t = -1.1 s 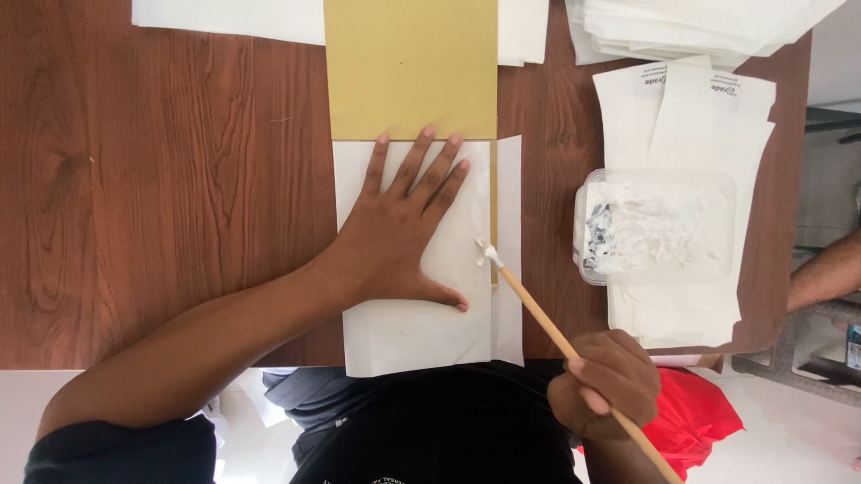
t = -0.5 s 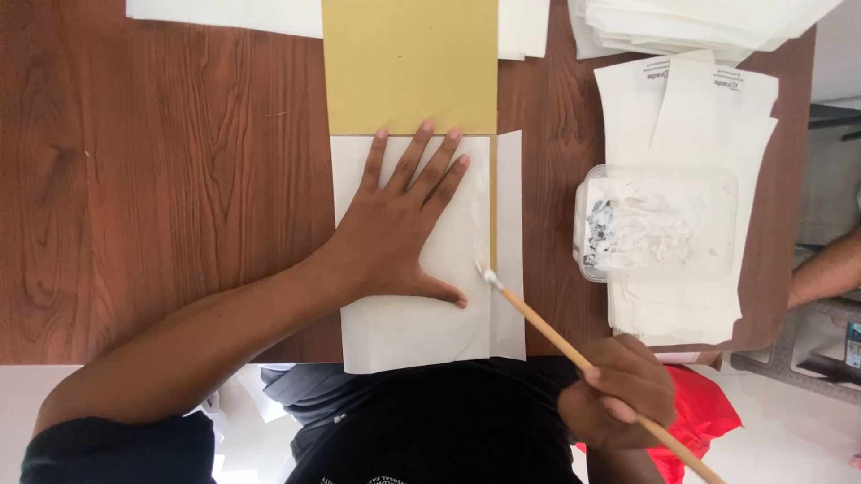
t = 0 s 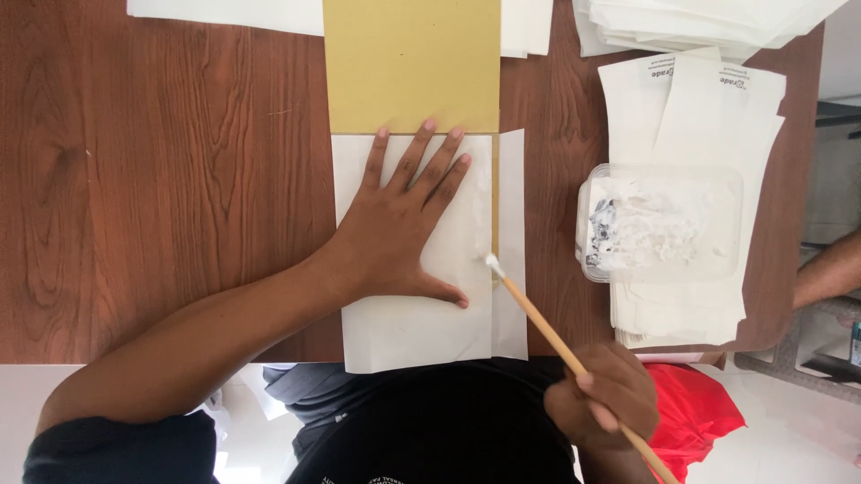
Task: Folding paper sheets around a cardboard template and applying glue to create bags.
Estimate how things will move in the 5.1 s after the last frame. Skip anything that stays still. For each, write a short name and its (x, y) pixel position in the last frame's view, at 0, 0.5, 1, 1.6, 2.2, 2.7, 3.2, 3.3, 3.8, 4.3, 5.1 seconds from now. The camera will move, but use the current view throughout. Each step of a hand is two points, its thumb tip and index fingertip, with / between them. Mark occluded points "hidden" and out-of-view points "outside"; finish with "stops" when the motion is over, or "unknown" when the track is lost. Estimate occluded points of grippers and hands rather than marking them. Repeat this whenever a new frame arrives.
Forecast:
wooden-handled glue brush: (581, 374) (581, 395) (558, 357) (577, 435) (582, 445) (585, 423) (605, 430) (595, 415) (603, 424) (611, 417) (611, 407)
left hand: (470, 312)/(468, 154) (470, 313)/(468, 154) (469, 313)/(467, 154) (466, 319)/(472, 192) (468, 323)/(466, 182) (470, 323)/(468, 182) (469, 325)/(469, 180) stops
right hand: (607, 412)/(582, 383) (608, 439)/(584, 403) (577, 397)/(558, 363) (591, 434)/(587, 446) (586, 434)/(590, 453) (621, 466)/(603, 448) outside/(622, 451) (645, 463)/(615, 439) (647, 459)/(610, 430) (668, 465)/(626, 434) (650, 437)/(616, 408)

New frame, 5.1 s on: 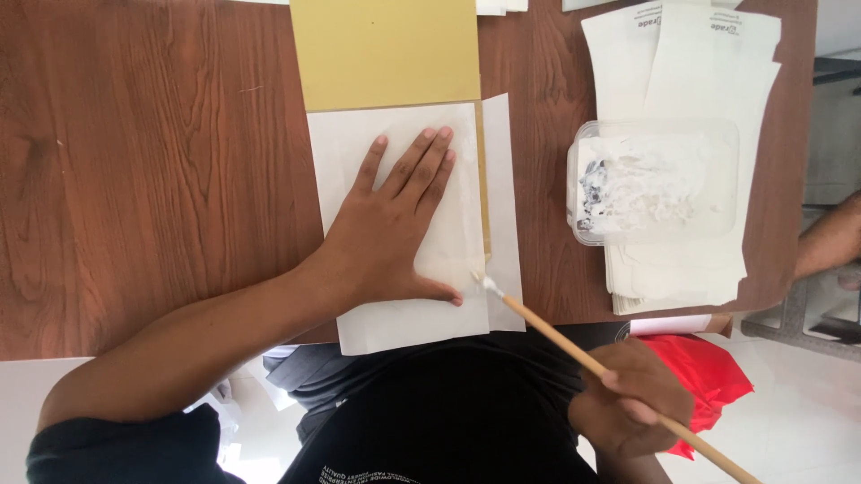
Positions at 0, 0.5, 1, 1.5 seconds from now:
wooden-handled glue brush: (605, 374) (618, 371) (627, 356) (632, 354)
right hand: (645, 401)/(612, 375) (663, 394)/(631, 376) (690, 380)/(647, 365) (692, 375)/(651, 357)

